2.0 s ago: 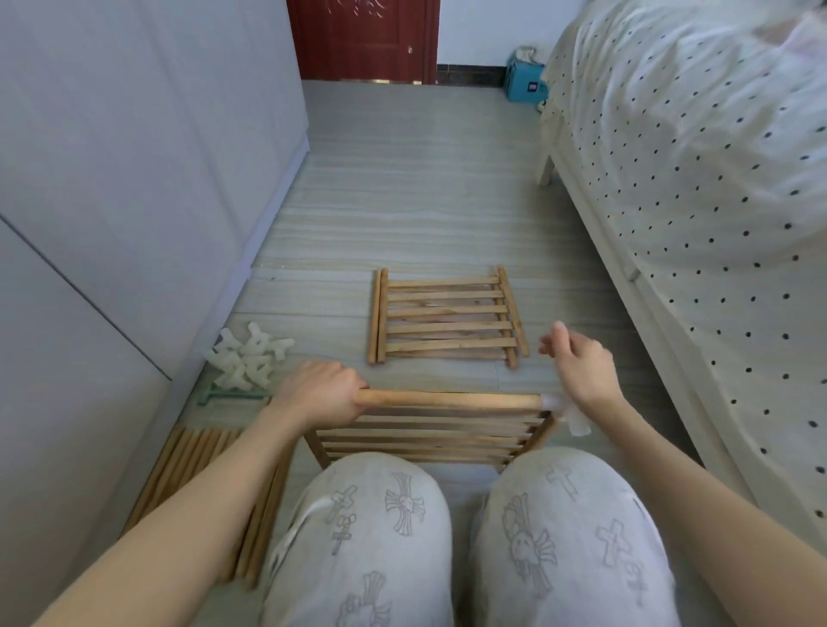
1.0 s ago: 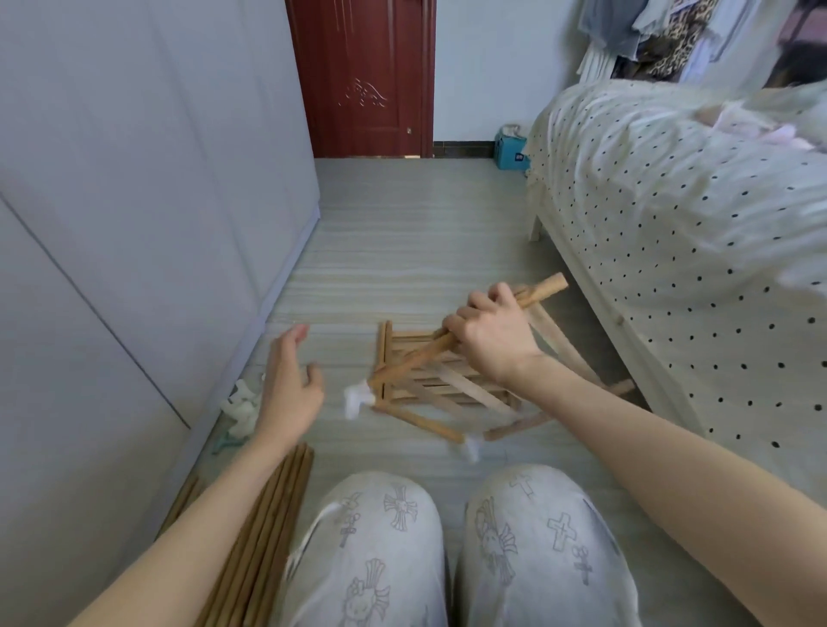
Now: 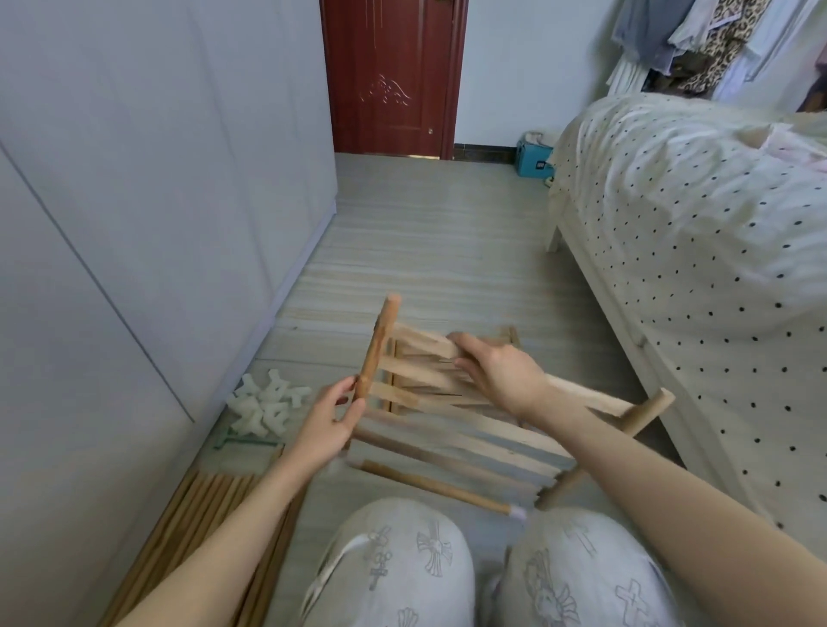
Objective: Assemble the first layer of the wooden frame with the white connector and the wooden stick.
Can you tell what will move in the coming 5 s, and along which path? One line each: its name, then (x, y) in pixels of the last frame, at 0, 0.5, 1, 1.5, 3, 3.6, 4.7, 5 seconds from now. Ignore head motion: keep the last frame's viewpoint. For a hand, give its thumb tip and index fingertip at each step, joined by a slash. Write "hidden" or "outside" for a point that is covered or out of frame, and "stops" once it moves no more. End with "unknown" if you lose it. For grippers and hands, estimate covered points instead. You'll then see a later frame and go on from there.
slatted wooden frame panel: (472, 414) (444, 397) (439, 381) (435, 383) (486, 473) (494, 470) stops
white plastic corner connector: hidden hidden hidden (314, 426) (347, 407) (370, 406) (385, 411) (382, 411)
left hand: (364, 398)/(358, 370) (376, 400)/(370, 370) (306, 433)/(298, 397) (308, 422)/(309, 404) (326, 387)/(354, 397) (351, 385)/(365, 396) (375, 394)/(376, 380) (395, 404)/(391, 386)
right hand: (454, 354)/(445, 334) (423, 370)/(415, 362) (427, 354)/(426, 354) (427, 359)/(425, 358) (446, 443)/(436, 430) (447, 434)/(439, 427) stops

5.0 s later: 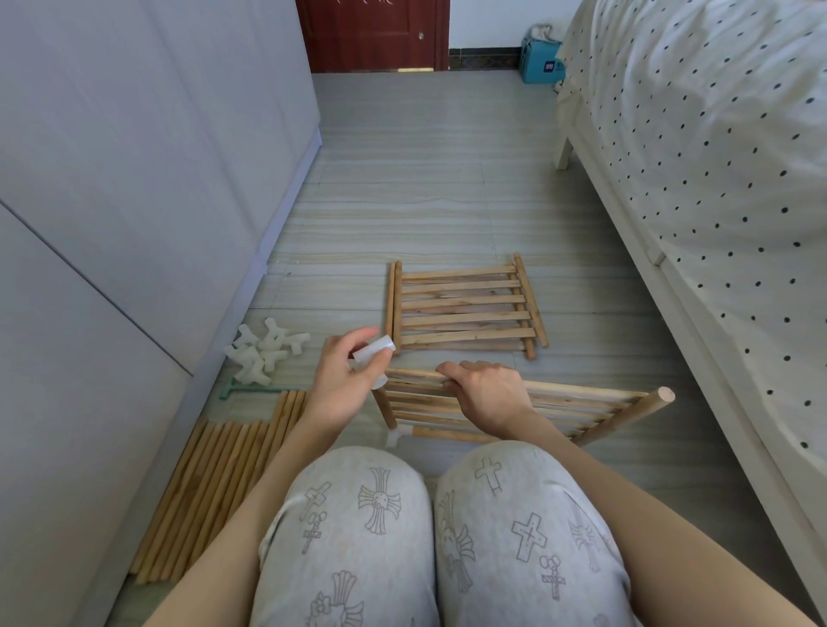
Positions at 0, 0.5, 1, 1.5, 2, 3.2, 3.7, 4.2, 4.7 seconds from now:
slatted wooden frame panel: (498, 408) (494, 406) (496, 401) (494, 408) (498, 406) (448, 338) (444, 338) (451, 376) (460, 394)
white plastic corner connector: (372, 354) (375, 358) (379, 347) (383, 348) (380, 362) (353, 299) (356, 299) (347, 348) (353, 342)
round wooden stick: (299, 458) (299, 458) (299, 458) hidden hidden (300, 464) (314, 443) (298, 343) (349, 357)
left hand: (385, 346)/(380, 327) (368, 350)/(372, 337) (351, 322)/(364, 333) (361, 326)/(372, 337) (372, 329)/(389, 347) (311, 440)/(301, 435) (329, 429)/(324, 428) (269, 280)/(301, 294) (323, 309)/(348, 328)
right hand: (444, 373)/(435, 365) (445, 371)/(436, 365) (444, 366)/(437, 359) (447, 370)/(439, 362) (447, 374)/(437, 366) (414, 315)/(407, 307) (413, 313)/(408, 305) (408, 352)/(415, 355) (371, 360)/(373, 365)

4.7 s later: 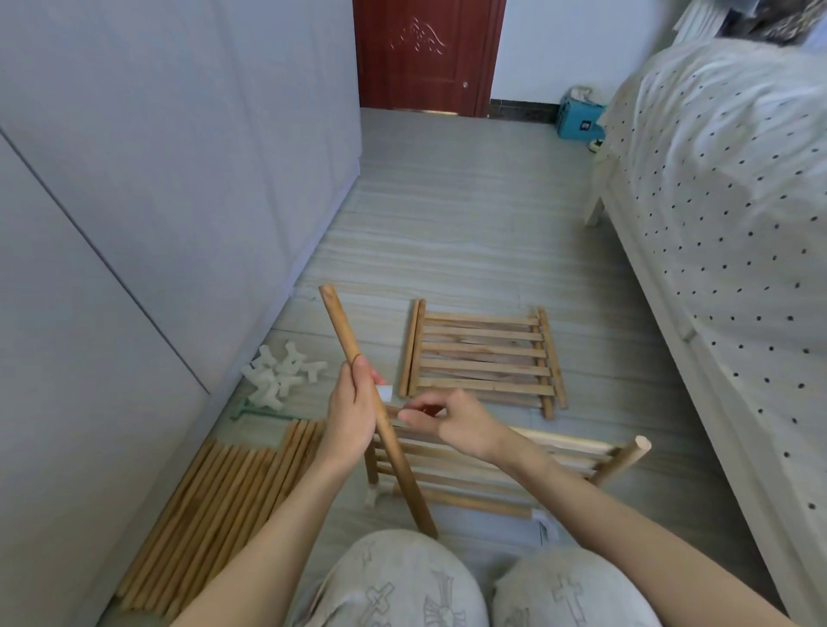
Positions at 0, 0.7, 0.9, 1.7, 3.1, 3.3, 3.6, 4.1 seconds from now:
slatted wooden frame panel: (485, 463) (474, 462) (479, 464) (476, 465) (473, 477) (472, 477) (475, 468) (475, 450)
round wooden stick: (380, 414) (475, 375) (517, 390) (515, 414) (510, 429) (510, 430) (511, 422) (500, 388)
left hand: (356, 356)/(378, 377) (360, 364)/(382, 384) (359, 366)/(378, 385) (355, 369)/(375, 387) (363, 372)/(377, 395) (363, 376)/(379, 397) (360, 374)/(373, 392) (363, 369)/(378, 381)
right hand: (397, 414)/(397, 419) (446, 366)/(438, 366) (492, 386)/(480, 372) (486, 408)/(484, 403) (462, 429)/(460, 410) (463, 429)/(461, 419) (456, 419)/(458, 420) (484, 451)/(473, 414)

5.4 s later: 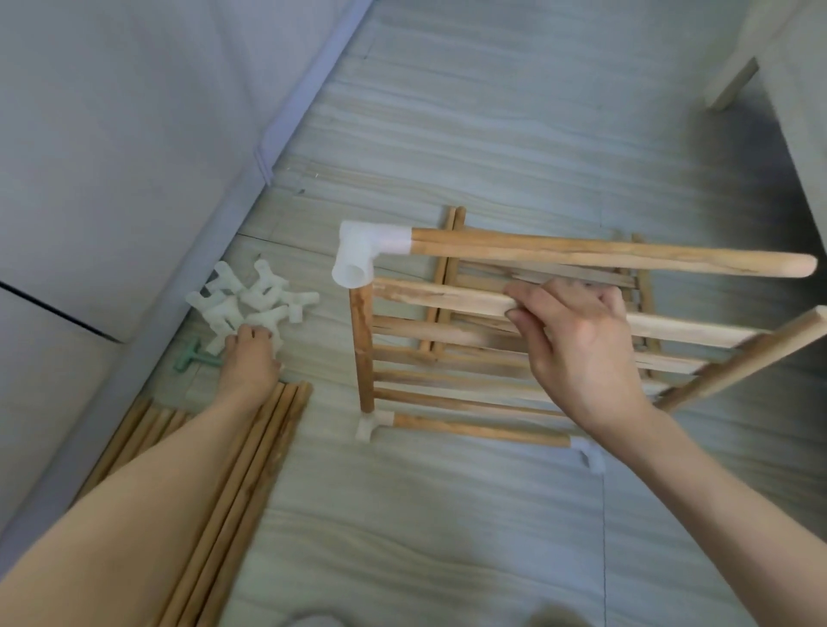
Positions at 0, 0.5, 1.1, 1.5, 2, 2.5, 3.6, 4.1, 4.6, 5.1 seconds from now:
slatted wooden frame panel: (517, 362) (531, 406) (639, 608) outside (626, 559) (638, 579) (631, 595) (600, 596) outside outside
white plastic corner connector: (363, 248) (358, 292) (327, 490) (331, 550) (334, 467) (329, 499) (306, 489) (262, 518) outside outside
round wooden stick: (607, 253) (615, 313) (697, 489) (752, 546) (655, 456) (661, 470) (630, 479) (604, 478) outside outside
white plastic corner connector: (258, 336) (222, 281) (658, 513) (682, 541) outside outside outside outside outside (616, 473)
left hand: (269, 357)/(261, 335) (202, 266)/(195, 243) (635, 486)/(657, 486) (640, 518)/(716, 529) (680, 472)/(689, 399) (671, 479)/(687, 421) (647, 491)/(680, 437) (608, 479)/(651, 434) unknown
right hand: (519, 305)/(509, 291) (540, 362)/(496, 326) (652, 501)/(600, 486) (671, 545)/(645, 558) outside outside outside outside outside (700, 580)/(692, 474)

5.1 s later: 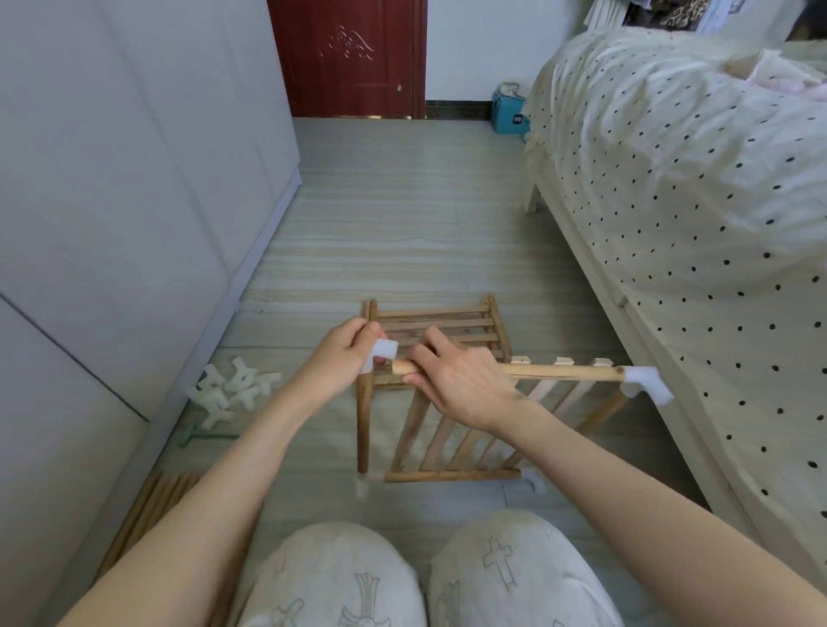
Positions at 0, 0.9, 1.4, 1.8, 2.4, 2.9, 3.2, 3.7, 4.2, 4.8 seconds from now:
slatted wooden frame panel: (478, 420) (452, 434) (456, 443) (459, 445) (469, 443) (462, 436) (463, 436) (466, 429) (393, 363) (409, 406)
white plastic corner connector: (366, 483) (356, 486) (357, 499) (363, 495) (370, 492) (367, 478) (364, 477) (370, 472) (318, 418) (267, 365)
round wooden stick: (364, 420) (343, 440) (346, 453) (351, 452) (356, 455) (357, 451) (361, 454) (366, 450) (341, 318) (398, 362)
white plastic corner connector: (380, 352) (346, 390) (351, 397) (357, 396) (354, 417) (369, 414) (388, 415) (373, 413) (424, 303) (532, 372)
left hand: (373, 320)/(386, 334) (333, 368)/(341, 385) (340, 375)/(344, 396) (347, 373)/(351, 394) (349, 377)/(359, 393) (343, 366)/(352, 387) (366, 369)/(372, 388) (395, 366)/(410, 383) (364, 265)/(390, 331) (423, 367)/(408, 369)
right hand: (402, 370)/(414, 352) (379, 389)/(391, 371) (379, 401)/(389, 380) (383, 402)/(391, 382) (388, 409)/(398, 389) (390, 408)/(401, 406) (403, 415)/(415, 414) (430, 413)/(458, 395) (441, 339)/(452, 340) (491, 406)/(490, 406)

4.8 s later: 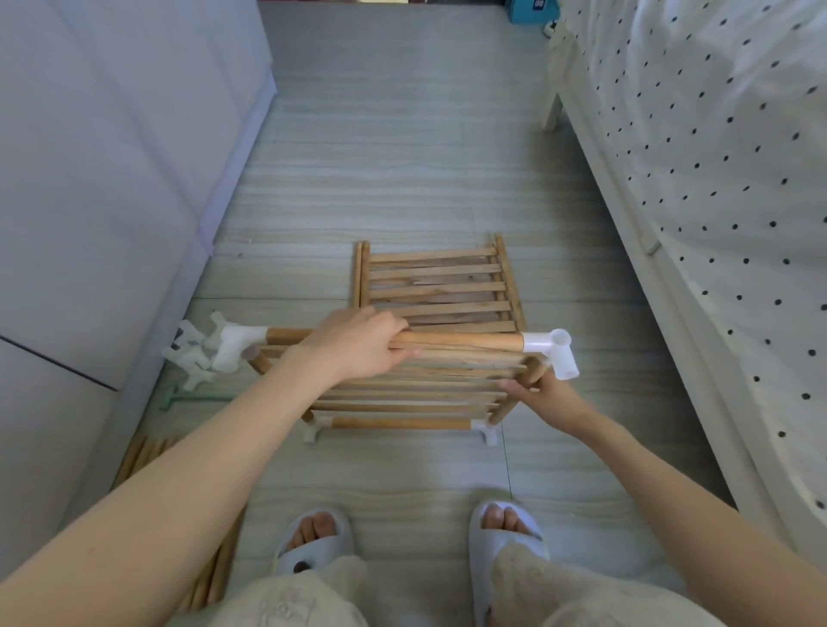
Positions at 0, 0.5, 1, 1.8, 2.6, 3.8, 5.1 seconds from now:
slatted wooden frame panel: (407, 385) (401, 392) (388, 391) (387, 400) (403, 325) (435, 306) (436, 415)
white plastic corner connector: (235, 344) (232, 361) (228, 380) hidden (208, 447) (361, 460) (569, 519)
round wooden stick: (394, 339) (401, 341) (391, 347) (380, 357) (294, 290) (301, 414) (434, 520)
white plastic corner connector: (553, 349) (557, 357) (561, 366) (550, 344) (388, 124) (237, 368) (292, 499)
left hand: (424, 346)/(406, 344) (364, 367)/(339, 354) (346, 364)/(320, 365) (317, 367)/(297, 376) (289, 362)/(316, 355) (361, 304)/(344, 292) (326, 437)/(327, 452)
right hand: (501, 383)/(500, 381) (467, 309)/(489, 346) (443, 305)/(464, 344) (512, 361)/(509, 385) (472, 203)/(488, 213) (370, 241)/(376, 228) (556, 431)/(547, 434)

